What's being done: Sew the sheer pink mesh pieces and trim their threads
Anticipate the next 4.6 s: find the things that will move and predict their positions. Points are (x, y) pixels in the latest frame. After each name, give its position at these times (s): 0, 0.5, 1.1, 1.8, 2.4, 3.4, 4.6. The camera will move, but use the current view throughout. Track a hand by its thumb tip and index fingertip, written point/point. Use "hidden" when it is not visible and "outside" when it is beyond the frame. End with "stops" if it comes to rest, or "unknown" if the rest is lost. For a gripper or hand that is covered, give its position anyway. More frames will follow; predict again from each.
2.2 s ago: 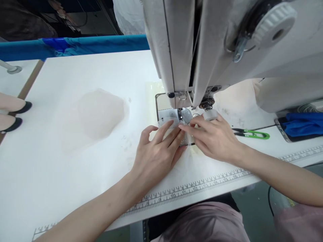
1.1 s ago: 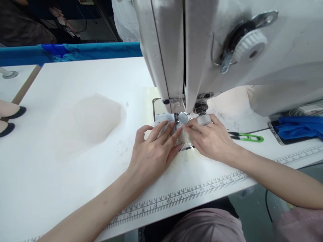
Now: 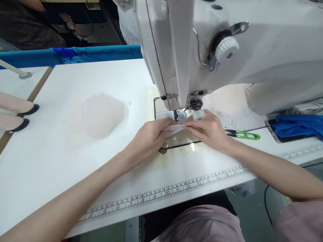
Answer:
left hand: (166, 128)/(176, 132) (175, 136)/(178, 137) (171, 142)/(181, 134) (167, 137)/(177, 129) (169, 136)/(177, 126) (170, 133)/(179, 123) (164, 130)/(178, 124)
right hand: (186, 126)/(182, 127) (184, 130)/(182, 131) (187, 134)/(184, 138) (183, 134)/(179, 129) (183, 133)/(179, 127) (183, 130)/(179, 123) (187, 138)/(173, 135)

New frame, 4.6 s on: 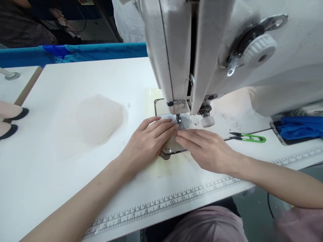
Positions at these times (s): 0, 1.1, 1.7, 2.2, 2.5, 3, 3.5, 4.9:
sheer pink mesh piece: (177, 128) (181, 131) (180, 131) (181, 129) (180, 130) (180, 129) (180, 128) (175, 145)
left hand: (167, 135)/(182, 128) (179, 145)/(184, 129) (176, 143)/(181, 128) (175, 143)/(181, 131) (175, 142)/(181, 129) (174, 139)/(181, 129) (174, 134)/(179, 123) (165, 142)/(161, 153)
right hand: (193, 143)/(177, 139) (186, 134)/(186, 125) (195, 135)/(184, 135) (196, 136)/(185, 137) (197, 135)/(184, 135) (198, 134)/(185, 136) (195, 132)/(182, 130) (192, 157)/(183, 138)

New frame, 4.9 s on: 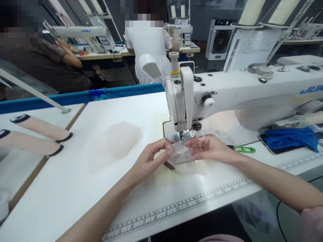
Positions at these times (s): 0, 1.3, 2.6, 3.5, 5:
sheer pink mesh piece: (180, 152) (176, 167) (170, 187) (121, 139) (123, 139)
left hand: (173, 149)/(170, 158) (171, 197)/(181, 194) (170, 170)/(170, 168) (106, 127)/(108, 130) (129, 145)/(118, 122)
right hand: (192, 160)/(185, 147) (177, 166)/(167, 161) (176, 170)/(166, 171) (133, 136)/(124, 121) (183, 158)/(177, 157)

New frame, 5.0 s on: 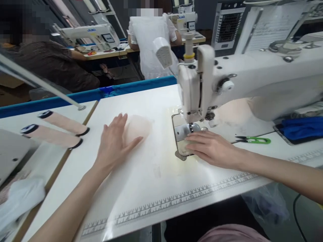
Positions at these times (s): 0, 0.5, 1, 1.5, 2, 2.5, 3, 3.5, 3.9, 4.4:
sheer pink mesh piece: hidden (226, 111) (227, 113) (257, 163) (232, 179) (216, 172) (199, 160) stops
left hand: (140, 138)/(128, 115) (217, 155)/(220, 150) (241, 143)/(240, 133) (238, 144)/(239, 134) (224, 173)/(220, 180) (209, 156)/(200, 159) (195, 146)/(193, 150) (192, 146)/(192, 148) (193, 146)/(193, 148) (195, 146)/(196, 142)
right hand: (194, 149)/(187, 148) (248, 116)/(237, 113) (239, 109)/(234, 112) (254, 158)/(277, 164) (212, 168)/(239, 167) (207, 153)/(218, 164) (204, 143)/(204, 145) (201, 146)/(199, 142) (202, 147)/(197, 145) (205, 146)/(202, 148)

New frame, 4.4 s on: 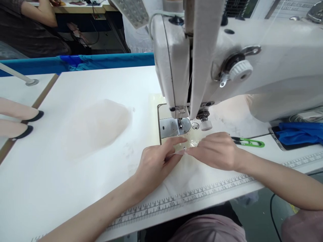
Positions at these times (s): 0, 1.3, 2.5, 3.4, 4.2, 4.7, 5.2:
sheer pink mesh piece: (182, 168) (183, 169) (189, 151) (187, 144) (187, 141) (189, 141) (188, 135)
left hand: (182, 150)/(184, 144) (184, 154)/(185, 154) (184, 151)/(189, 141) (182, 147)/(185, 134) (182, 149)/(184, 137) (177, 151)/(178, 153) (184, 138)/(176, 151)
right hand: (193, 152)/(190, 154) (194, 160)/(195, 162) (192, 134)/(188, 133) (190, 134)/(186, 128) (194, 138)/(192, 137) (201, 146)/(202, 148) (198, 134)/(190, 134)

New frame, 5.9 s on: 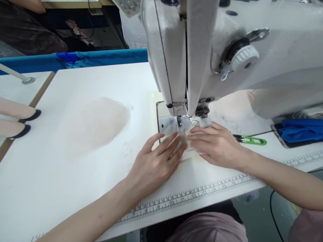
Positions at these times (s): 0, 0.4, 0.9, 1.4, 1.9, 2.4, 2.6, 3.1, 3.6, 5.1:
sheer pink mesh piece: (186, 141) (185, 137) (183, 134) (185, 128) (183, 135) (182, 135) (183, 134) (181, 133) (180, 132) (178, 129)
left hand: (178, 154)/(187, 147) (177, 146)/(186, 139) (176, 137)/(182, 130) (177, 130)/(182, 129) (179, 142)/(184, 139) (176, 148)/(187, 139) (176, 145)/(187, 137) (175, 142)/(184, 134) (175, 142)/(184, 133) (177, 138)/(173, 126)
right hand: (198, 143)/(191, 147) (197, 136)/(190, 140) (192, 130)/(186, 132) (191, 126)/(188, 125) (193, 135)/(188, 139) (193, 138)/(188, 142) (192, 135)/(187, 139) (190, 136)/(183, 134) (189, 138)/(182, 134) (193, 132)/(185, 130)

